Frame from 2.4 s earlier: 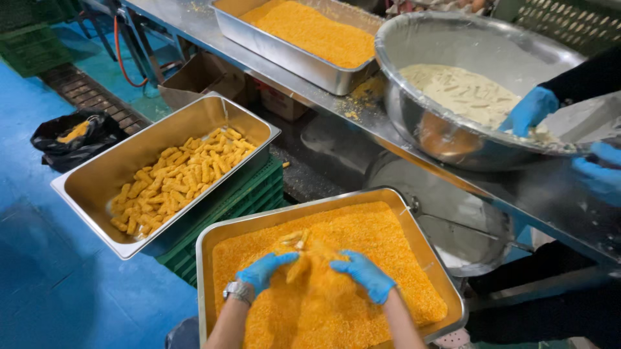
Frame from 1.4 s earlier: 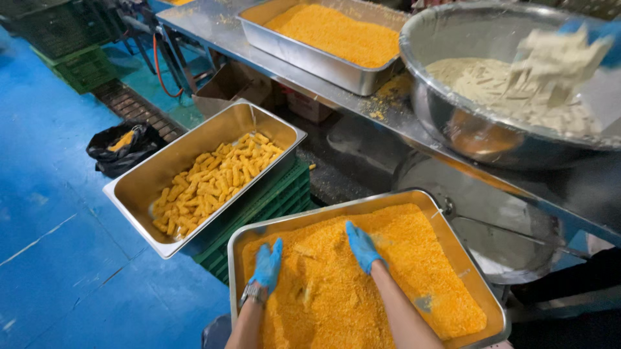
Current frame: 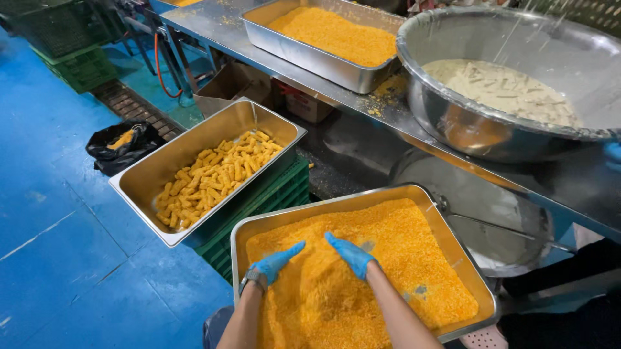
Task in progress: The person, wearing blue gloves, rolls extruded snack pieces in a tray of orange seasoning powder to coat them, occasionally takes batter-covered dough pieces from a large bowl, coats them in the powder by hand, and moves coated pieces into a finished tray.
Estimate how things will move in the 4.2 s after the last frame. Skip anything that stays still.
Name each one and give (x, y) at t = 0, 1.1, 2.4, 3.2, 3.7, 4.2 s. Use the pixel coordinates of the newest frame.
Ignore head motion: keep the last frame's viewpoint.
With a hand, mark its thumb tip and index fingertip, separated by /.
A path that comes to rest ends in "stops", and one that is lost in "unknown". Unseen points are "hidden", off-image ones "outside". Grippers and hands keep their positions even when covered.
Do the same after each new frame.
left hand: (301, 244)/(290, 255) (316, 261)/(300, 234) (319, 311)/(304, 279) (310, 304)/(301, 288) unknown
right hand: (330, 233)/(325, 241) (358, 315)/(347, 311) (378, 280)/(387, 269) (341, 273)/(353, 254) (392, 163)/(410, 152) (359, 203)/(369, 192)

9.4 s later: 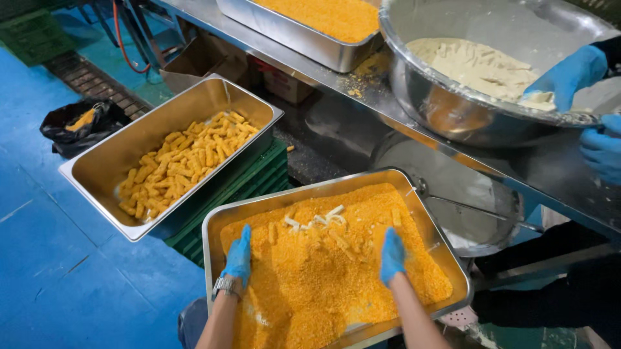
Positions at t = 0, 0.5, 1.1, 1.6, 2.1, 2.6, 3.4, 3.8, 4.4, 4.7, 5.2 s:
bunch of crumb-coated snack sticks: (318, 221) (325, 229) (336, 246) (328, 252) (334, 276) (322, 264) (315, 265) (316, 267) (319, 274) stops
left hand: (252, 222)/(256, 238) (280, 218)/(278, 223) (311, 237)/(308, 235) (294, 223)/(280, 223) (313, 249)/(301, 248) (309, 242)/(312, 247) (298, 248)/(287, 235) (271, 236)/(261, 226) (326, 237)/(320, 229) (296, 226)/(292, 221) (297, 249)/(295, 247)
right hand: (389, 222)/(387, 226) (354, 199)/(361, 201) (328, 211)/(322, 212) (322, 213)/(327, 221) (377, 241)/(383, 243) (351, 243)/(338, 247) (334, 247)/(339, 246) (334, 245)/(339, 251) (359, 264)/(357, 260) (382, 263)/(396, 269) (364, 252)/(350, 250)

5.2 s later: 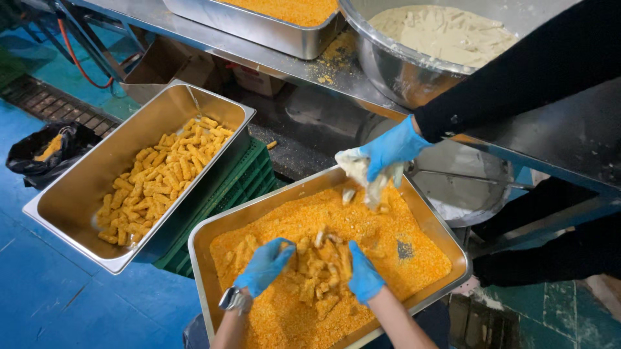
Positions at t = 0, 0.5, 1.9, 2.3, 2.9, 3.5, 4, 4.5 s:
bunch of crumb-coated snack sticks: (316, 269) (306, 268) (299, 254) (321, 253) (316, 283) (331, 278) (341, 267) (341, 270)
left hand: (292, 250)/(290, 247) (268, 302)/(240, 296) (298, 230)/(286, 223) (314, 248)/(311, 229) (311, 286)/(306, 275) (319, 278)/(319, 272) (357, 304)/(350, 288) (349, 283)/(342, 274)
right hand: (360, 240)/(347, 240) (350, 275)/(354, 280) (319, 231)/(302, 235) (331, 253)/(327, 242) (331, 271)/(325, 268) (350, 259)/(344, 256) (372, 266)/(375, 252) (366, 266)/(361, 260)

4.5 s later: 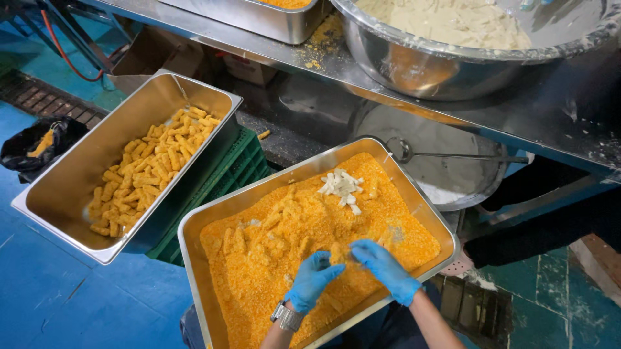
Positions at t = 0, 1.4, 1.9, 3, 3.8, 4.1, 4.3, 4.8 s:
bunch of crumb-coated snack sticks: (335, 257) (295, 278) (281, 248) (285, 244) (305, 237) (314, 240) (305, 238) (314, 225)
left hand: (342, 269)/(335, 261) (252, 285)/(219, 284) (250, 250)/(249, 253) (264, 287)/(243, 280) (291, 238)/(280, 226) (245, 215)/(227, 220) (248, 207)/(244, 214) (288, 211)/(295, 214)
right hand: (359, 252)/(354, 246) (330, 254)/(334, 258) (290, 229)/(297, 223) (297, 292)/(298, 262) (328, 217)/(331, 209) (371, 203)/(377, 215) (348, 218)/(346, 198) (355, 185)/(331, 189)

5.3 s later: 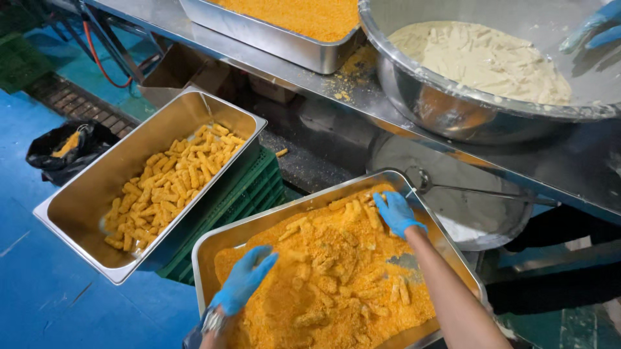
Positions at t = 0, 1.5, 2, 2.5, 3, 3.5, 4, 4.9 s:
deep steel tray of orange crumbs: (281, 21) outside outside outside (196, 41) (141, 185) (169, 231) (193, 216)
left hand: (276, 259)/(272, 250) (260, 218)/(257, 219) (236, 88)/(234, 101) (211, 98)/(199, 92) (165, 150)/(161, 146) outside/(16, 173) (77, 198)/(104, 178) (122, 169)/(138, 158)
right hand: (375, 198)/(382, 204) (346, 54)/(351, 55) (299, 110)/(298, 108) (316, 89)/(343, 69) (329, 128)/(342, 140) (245, 266)/(239, 274) (216, 316)/(210, 332) (263, 299)/(255, 311)

